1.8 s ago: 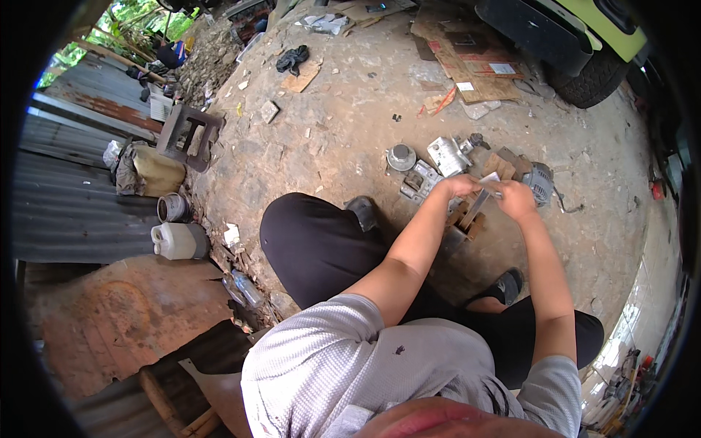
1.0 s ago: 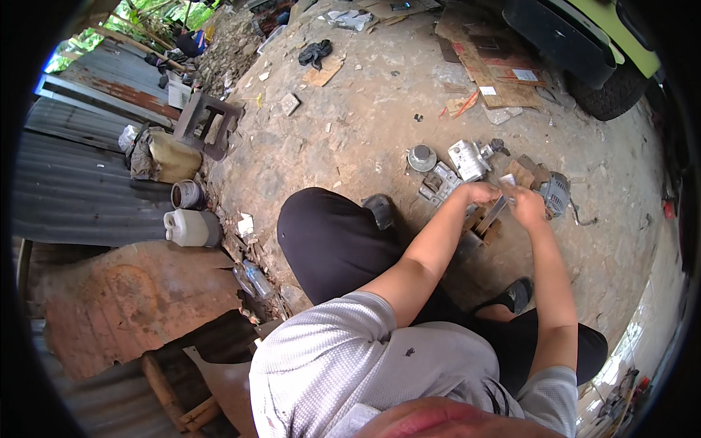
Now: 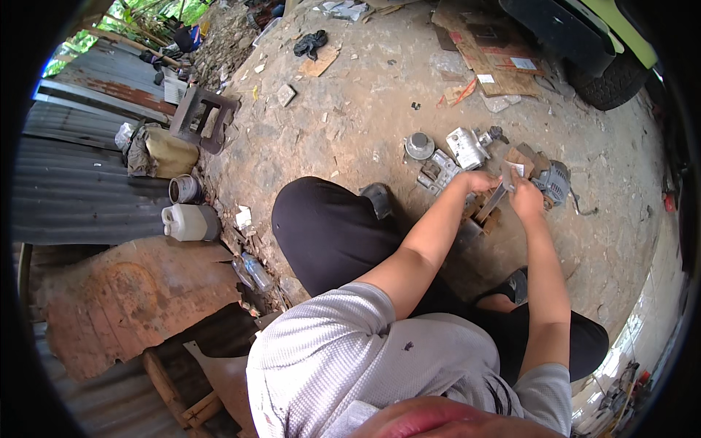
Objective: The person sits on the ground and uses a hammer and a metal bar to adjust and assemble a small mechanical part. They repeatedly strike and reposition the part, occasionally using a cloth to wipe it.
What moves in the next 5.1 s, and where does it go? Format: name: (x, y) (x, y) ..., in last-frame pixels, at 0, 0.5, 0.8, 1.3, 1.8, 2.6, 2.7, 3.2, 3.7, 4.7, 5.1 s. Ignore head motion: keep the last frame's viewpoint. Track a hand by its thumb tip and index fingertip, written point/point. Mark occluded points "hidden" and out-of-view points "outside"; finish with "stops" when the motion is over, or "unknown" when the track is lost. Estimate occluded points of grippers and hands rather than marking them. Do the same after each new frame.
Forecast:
rusty metal pedal bracket assembly: (485, 210) (485, 211) (480, 208) (480, 208) (480, 208) (487, 208) (486, 208) (471, 207) stops
piece of reddish sandpaper: (512, 173) (515, 176) (512, 154) (520, 150) (526, 164) (510, 201) (507, 209) (468, 207) (476, 210) (479, 212) (484, 214)
left hand: (502, 179)/(497, 184) (502, 175)/(496, 177) (501, 165)/(501, 151) (517, 159)/(516, 148) (473, 146)/(456, 135) (473, 171)/(469, 154) (476, 172)/(472, 155) (477, 166)/(467, 148) (476, 174)/(461, 164) stops
right hand: (509, 187)/(506, 166) (508, 185)/(509, 168) (511, 172)/(515, 162) (519, 162)/(521, 160) (528, 170)/(528, 171) (511, 202)/(511, 205) (510, 208)/(510, 211) (478, 217)/(479, 211) (481, 220)/(480, 211) (490, 225)/(483, 217) (493, 223)/(486, 214)

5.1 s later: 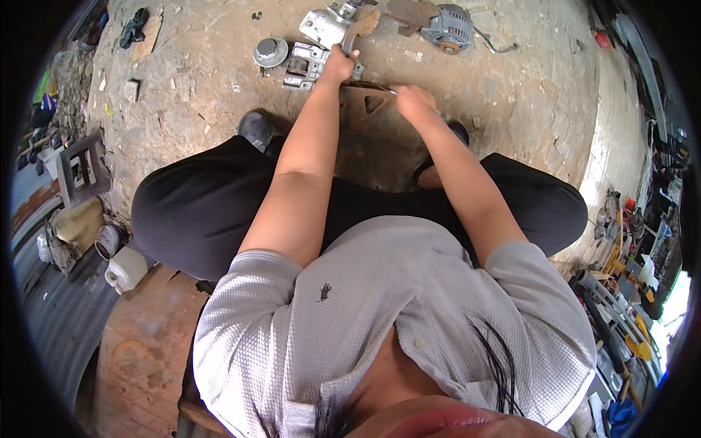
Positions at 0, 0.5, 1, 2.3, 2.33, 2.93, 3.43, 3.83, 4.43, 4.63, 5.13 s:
piece of reddish sandpaper: (382, 88) (389, 88) (370, 84) (362, 85) (367, 86) (369, 86) (380, 88) (371, 87) (371, 87) (376, 88) (390, 89)

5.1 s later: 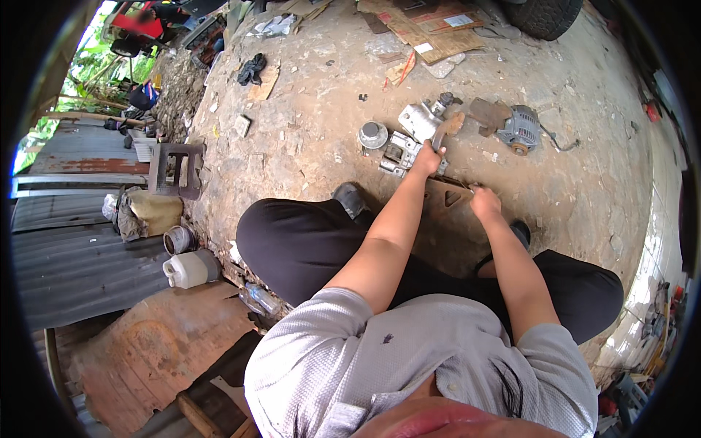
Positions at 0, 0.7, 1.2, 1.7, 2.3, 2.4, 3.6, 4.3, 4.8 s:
piece of reddish sandpaper: (468, 186) (453, 183) (467, 188) (466, 186) (463, 183) (462, 183) (465, 185) (463, 186) (458, 183)

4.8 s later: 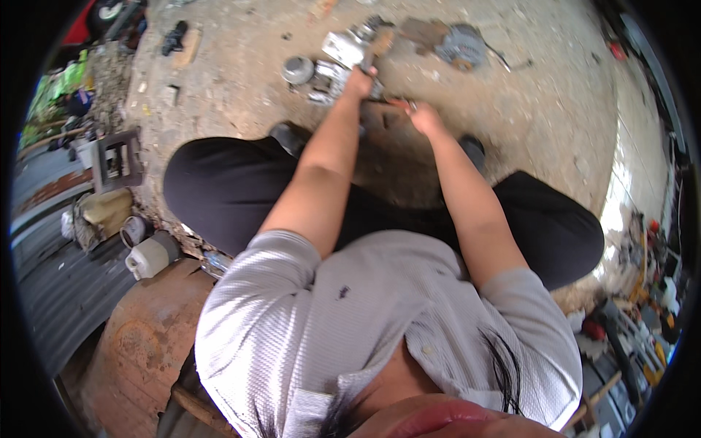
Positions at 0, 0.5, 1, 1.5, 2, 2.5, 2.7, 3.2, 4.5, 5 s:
piece of reddish sandpaper: (399, 104) (408, 125) (397, 88) (404, 106) (395, 104) (394, 102) (407, 105) (390, 102) (410, 105) (396, 102)
right hand: (406, 109)/(397, 103) (407, 123)/(414, 125) (406, 91)/(405, 88) (418, 106)/(417, 107) (411, 109)/(405, 109) (414, 107)/(405, 101) (424, 111)/(416, 105) (406, 107)/(401, 102) (419, 111)/(416, 106) (414, 110)/(408, 106)

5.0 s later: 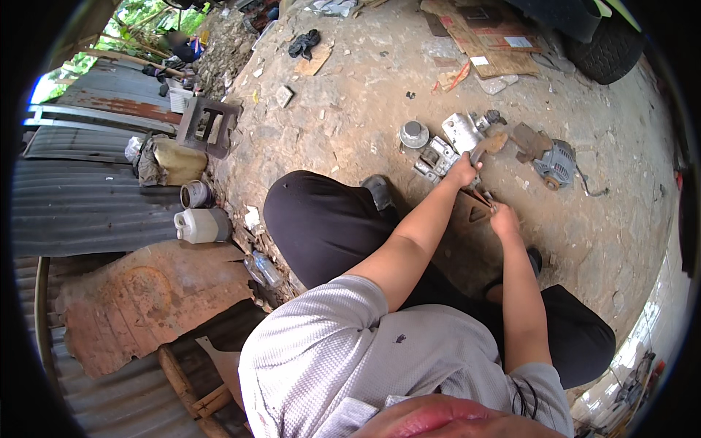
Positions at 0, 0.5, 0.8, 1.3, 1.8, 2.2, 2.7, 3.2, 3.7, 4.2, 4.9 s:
rusty metal pedal bracket assembly: (468, 193) (465, 191) (468, 191) (468, 192) (465, 191) (465, 192) (466, 193) (476, 198) (471, 167) (446, 164) (450, 176)
piece of reddish sandpaper: (484, 198) (493, 205) (497, 206) (484, 197) (491, 204) (484, 199) (494, 204) (514, 190) (526, 146) (463, 162) (463, 174)
left hand: (481, 163)/(468, 157) (477, 162)/(464, 156) (481, 162)/(468, 155) (482, 163)/(469, 157) (477, 161)/(464, 156) (478, 162)/(465, 157) (481, 164)/(468, 159) (495, 163)/(488, 166) (472, 127)/(469, 131) (447, 150)/(443, 141) (439, 165)/(451, 153)
right hand: (497, 212)/(492, 206) (502, 212)/(499, 205) (504, 215)/(501, 208) (496, 212)/(493, 202) (498, 210)/(495, 203) (498, 211)/(492, 202) (499, 214)/(494, 207) (522, 201)/(522, 204) (529, 158)/(528, 156) (470, 157)/(473, 157) (460, 167)/(459, 160)

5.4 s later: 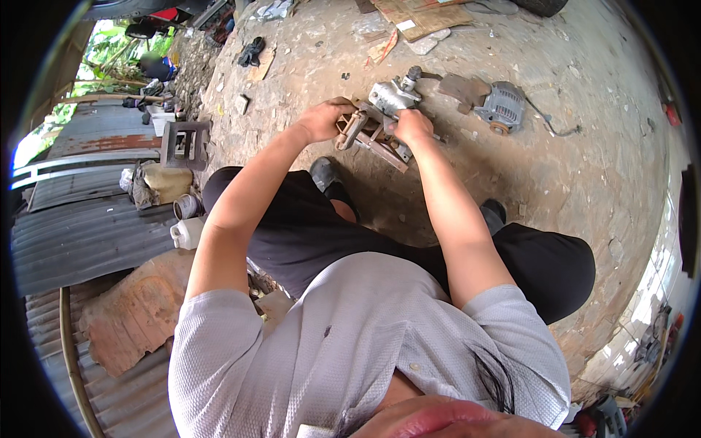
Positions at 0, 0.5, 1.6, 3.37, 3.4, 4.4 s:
rusty metal pedal bracket assembly: (370, 134) (385, 134) (371, 129) (356, 125) (359, 125) (376, 138)
piece of reddish sandpaper: (391, 125) (407, 126) (395, 130) (384, 128) stops
left hand: (340, 126)/(353, 107) (398, 159)/(375, 113) (351, 107)/(335, 98) (338, 99)/(317, 97) (343, 101)/(321, 98) (368, 116)/(350, 97)
right hand: (392, 128)/(397, 115) (403, 128)/(404, 127) (384, 124)/(396, 119) (378, 123)/(389, 115) stops

